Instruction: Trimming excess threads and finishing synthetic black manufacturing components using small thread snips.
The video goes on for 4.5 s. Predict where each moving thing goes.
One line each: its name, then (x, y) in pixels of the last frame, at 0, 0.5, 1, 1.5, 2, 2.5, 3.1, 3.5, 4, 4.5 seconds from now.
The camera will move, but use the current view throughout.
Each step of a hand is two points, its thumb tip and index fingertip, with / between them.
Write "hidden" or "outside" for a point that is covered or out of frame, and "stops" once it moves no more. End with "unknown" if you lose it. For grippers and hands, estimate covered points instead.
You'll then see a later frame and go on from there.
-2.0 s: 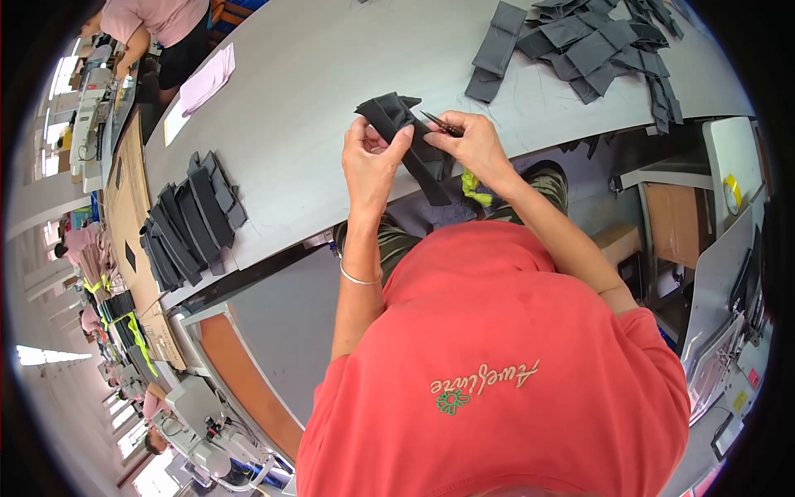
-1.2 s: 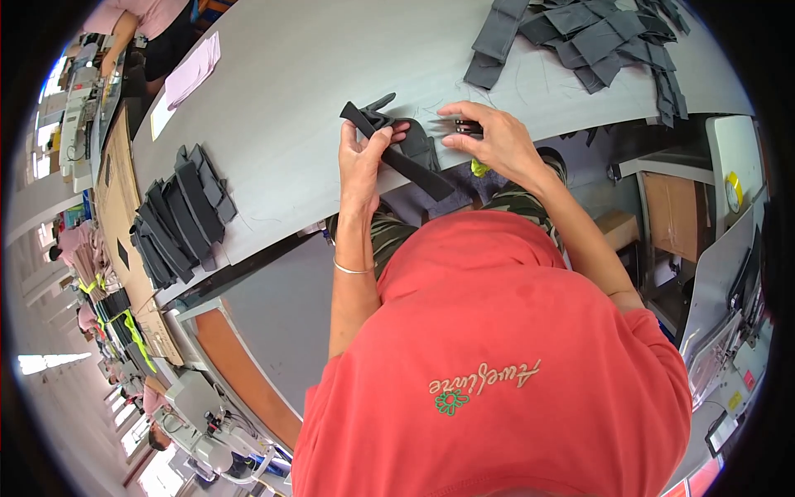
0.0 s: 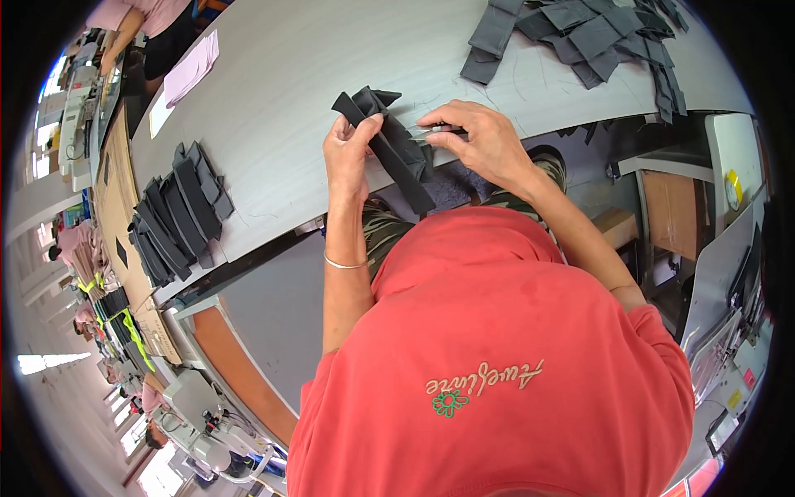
small black thread snips with yellow ribbon: (437, 130) (416, 125) (419, 128) (451, 124) (439, 138) (434, 151) (468, 137) (451, 154) (442, 145) (436, 143)
black layered fabric strap piece: (385, 143) (393, 144) (388, 149) (405, 145) (365, 145) (380, 140) (397, 147) stops
left hand: (376, 117)/(371, 114) (363, 119)/(367, 126) (364, 125)/(375, 130) (381, 131)/(379, 107) (349, 130)/(336, 100) (378, 122)/(351, 104) (392, 130)/(368, 113) stops
right hand: (436, 138)/(428, 124) (418, 129)/(416, 118) (404, 151)/(396, 109) (429, 126)/(407, 110) (436, 133)/(421, 128) (422, 147)/(401, 146) (469, 148)/(452, 136) (470, 149)/(447, 146) (450, 154)/(439, 137) (443, 157)/(426, 149)

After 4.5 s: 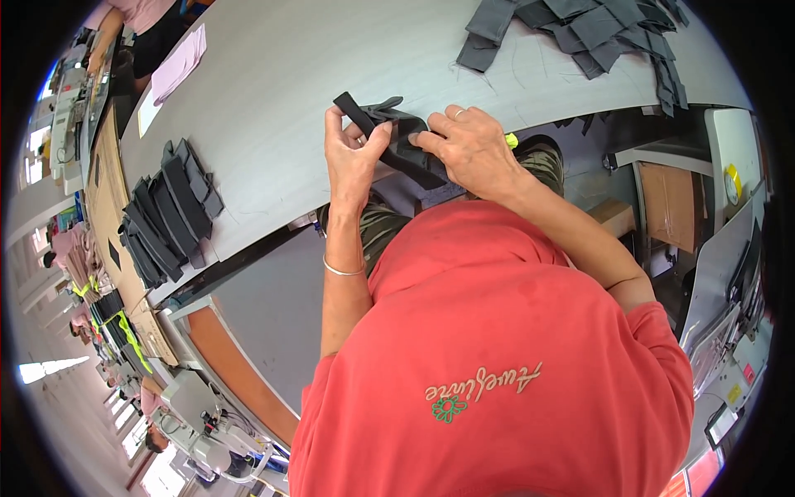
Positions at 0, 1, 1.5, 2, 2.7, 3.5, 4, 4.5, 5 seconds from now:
small black thread snips with yellow ribbon: (431, 134) (424, 139) (421, 144) (458, 86) (458, 90) (499, 51) (461, 111) (502, 86) (480, 67)
black layered fabric strap piece: (391, 139) (390, 140) (382, 147) (312, 147) (157, 231) (157, 222) stops
black layered fabric strap piece: (487, 26) (487, 26) (487, 26) (487, 26) (487, 26) (483, 26) (422, 100) (438, 76) (408, 109)
left hand: (385, 124)/(359, 107) (382, 124)/(355, 107) (371, 137)/(342, 118) (295, 137)/(283, 116) (165, 184)/(144, 205) (368, 100)/(358, 80) (408, 68)/(393, 53) (426, 99)/(399, 81) (406, 97)/(413, 100)
right hand: (438, 148)/(421, 140) (432, 150)/(421, 145) (433, 148)/(421, 137) (460, 91)/(452, 77) (459, 89)/(449, 75) (490, 52)/(479, 34) (455, 114)/(431, 100) (487, 93)/(482, 68) (483, 77)/(475, 58)

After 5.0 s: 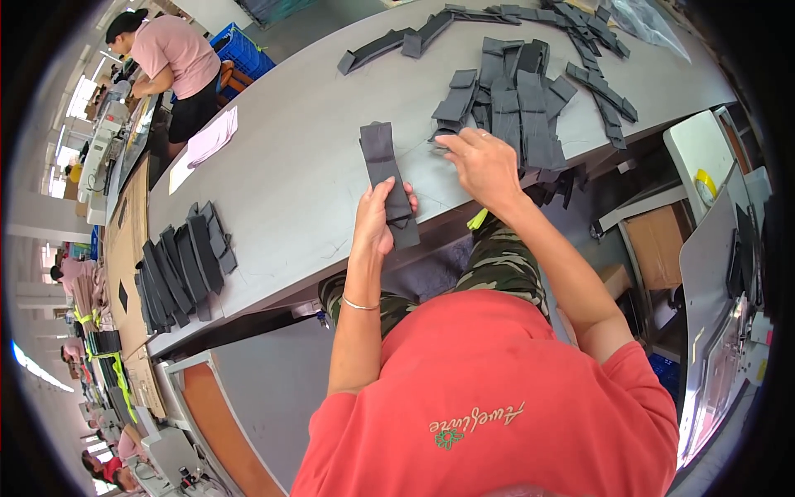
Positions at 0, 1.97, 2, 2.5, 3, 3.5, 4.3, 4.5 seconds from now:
small black thread snips with yellow ribbon: (447, 148) (486, 126) (482, 127) (425, 170) (408, 188) (419, 183) (399, 172) (392, 173)
black layered fabric strap piece: (389, 183) (375, 178) (372, 182) (361, 192) (345, 191) (346, 196) (373, 207) (376, 211)
left hand: (392, 180)/(398, 182) (358, 201)/(359, 176) (357, 201)/(357, 175) (357, 193)/(355, 179) (348, 196)/(338, 187) (349, 203)/(338, 192) (370, 205)/(366, 197) (377, 207)/(372, 202)
right hand: (450, 156)/(442, 141) (481, 129)/(477, 112) (478, 131)/(473, 114) (420, 177)/(408, 157) (408, 193)/(398, 179) (419, 188)/(408, 175) (402, 177)/(391, 165) (397, 176)/(388, 164)

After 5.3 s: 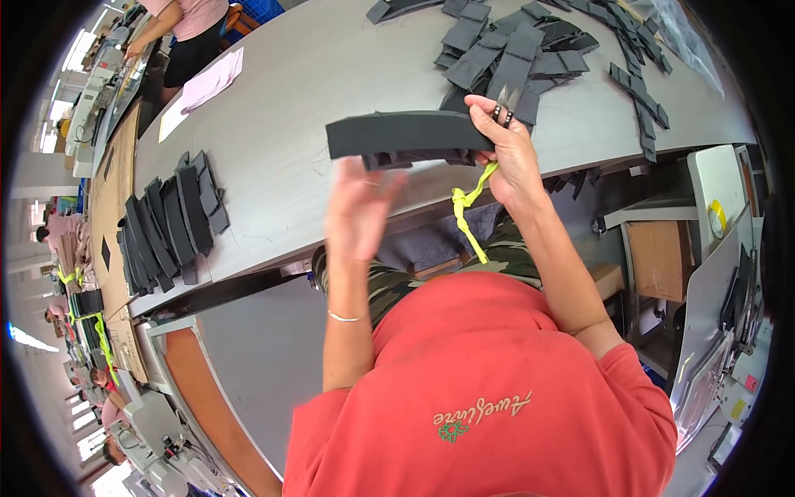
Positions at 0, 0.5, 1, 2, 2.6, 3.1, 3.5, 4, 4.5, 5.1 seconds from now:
small black thread snips with yellow ribbon: (503, 112) (454, 149) (428, 164) (420, 167) (434, 124) (443, 123) (471, 122) (426, 143) (435, 138) (437, 128)
black layered fabric strap piece: (410, 135) (362, 156) (358, 155) (368, 155) (396, 168) (402, 163) (421, 156) (403, 157) (411, 149) (415, 148)
left hand: (362, 182)/(354, 136) (367, 155)/(359, 130) (317, 155)/(371, 132) (331, 152)/(378, 132) (360, 163)/(412, 170) (363, 161)/(415, 174) (390, 155)/(430, 160) (382, 158)/(418, 146) (397, 168)/(398, 141) (407, 188)/(397, 149)
right hand: (470, 107)/(462, 102) (424, 160)/(416, 152) (423, 176)/(413, 153) (424, 171)/(416, 158) (431, 132)/(425, 118) (437, 133)/(430, 117) (457, 122)/(449, 111) (414, 160)/(405, 131) (421, 152)/(411, 129) (427, 141)/(421, 121)

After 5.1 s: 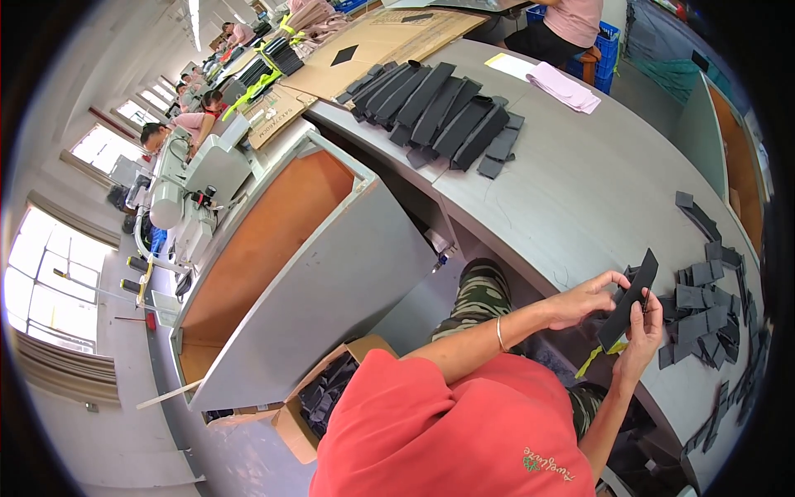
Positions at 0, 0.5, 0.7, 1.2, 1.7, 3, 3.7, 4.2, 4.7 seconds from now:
small black thread snips with yellow ribbon: (646, 304) (641, 291) (653, 289) (658, 448) (665, 448) (620, 296) (619, 299) (649, 300) (675, 310)
black layered fabric strap piece: (629, 299) (616, 291) (602, 260) (589, 256) (590, 258) (600, 222) (597, 230) (621, 258) (638, 283)
left hand: (607, 313)/(622, 288) (604, 317)/(619, 299) (597, 288)/(608, 266) (591, 281)/(594, 268) (590, 281)/(593, 266) (602, 255)/(601, 233) (596, 257)/(602, 237) (615, 298)/(623, 249) (620, 291)/(620, 289)
right hand: (636, 304)/(643, 290) (633, 288)/(632, 278) (644, 283)/(634, 285) outside/(617, 490) outside (617, 300)/(621, 280) (595, 307)/(610, 272) (636, 290)/(636, 277) (659, 292)/(656, 290)

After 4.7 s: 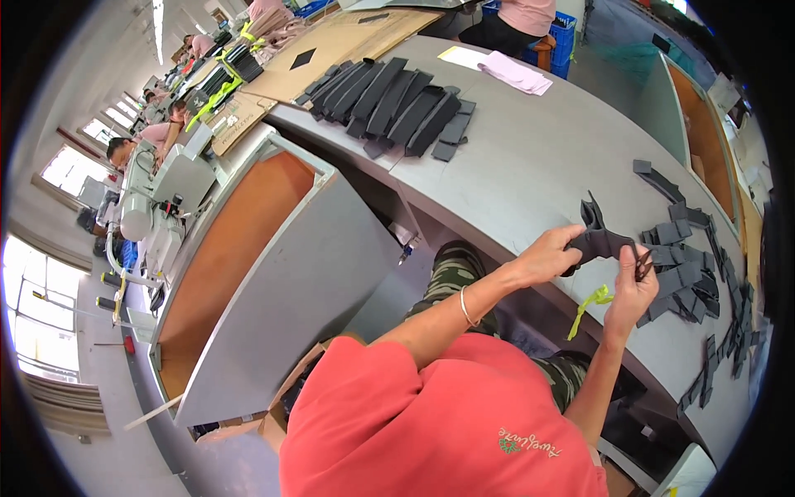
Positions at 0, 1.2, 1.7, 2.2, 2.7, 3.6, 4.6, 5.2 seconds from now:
small black thread snips with yellow ribbon: (642, 265) (629, 259) (597, 266) (600, 267) (608, 267) (588, 257) (577, 289) (586, 261)
black layered fabric strap piece: (600, 244) (575, 238) (577, 242) (573, 238) (573, 240) (578, 242) (554, 223) (556, 216)
left hand: (582, 253)/(583, 252) (566, 245)/(566, 236) (573, 246)/(571, 242) (570, 240)/(568, 235) (570, 242)/(569, 238) (562, 258)/(557, 250) (556, 236)/(560, 230) (551, 233)/(560, 231)
right hand: (623, 249)/(620, 248) (616, 253)/(624, 235) (595, 267)/(596, 254) (596, 268)/(600, 259) (602, 269)/(605, 261) (589, 260)/(594, 256) (575, 274)/(577, 255) (568, 252)/(578, 233)

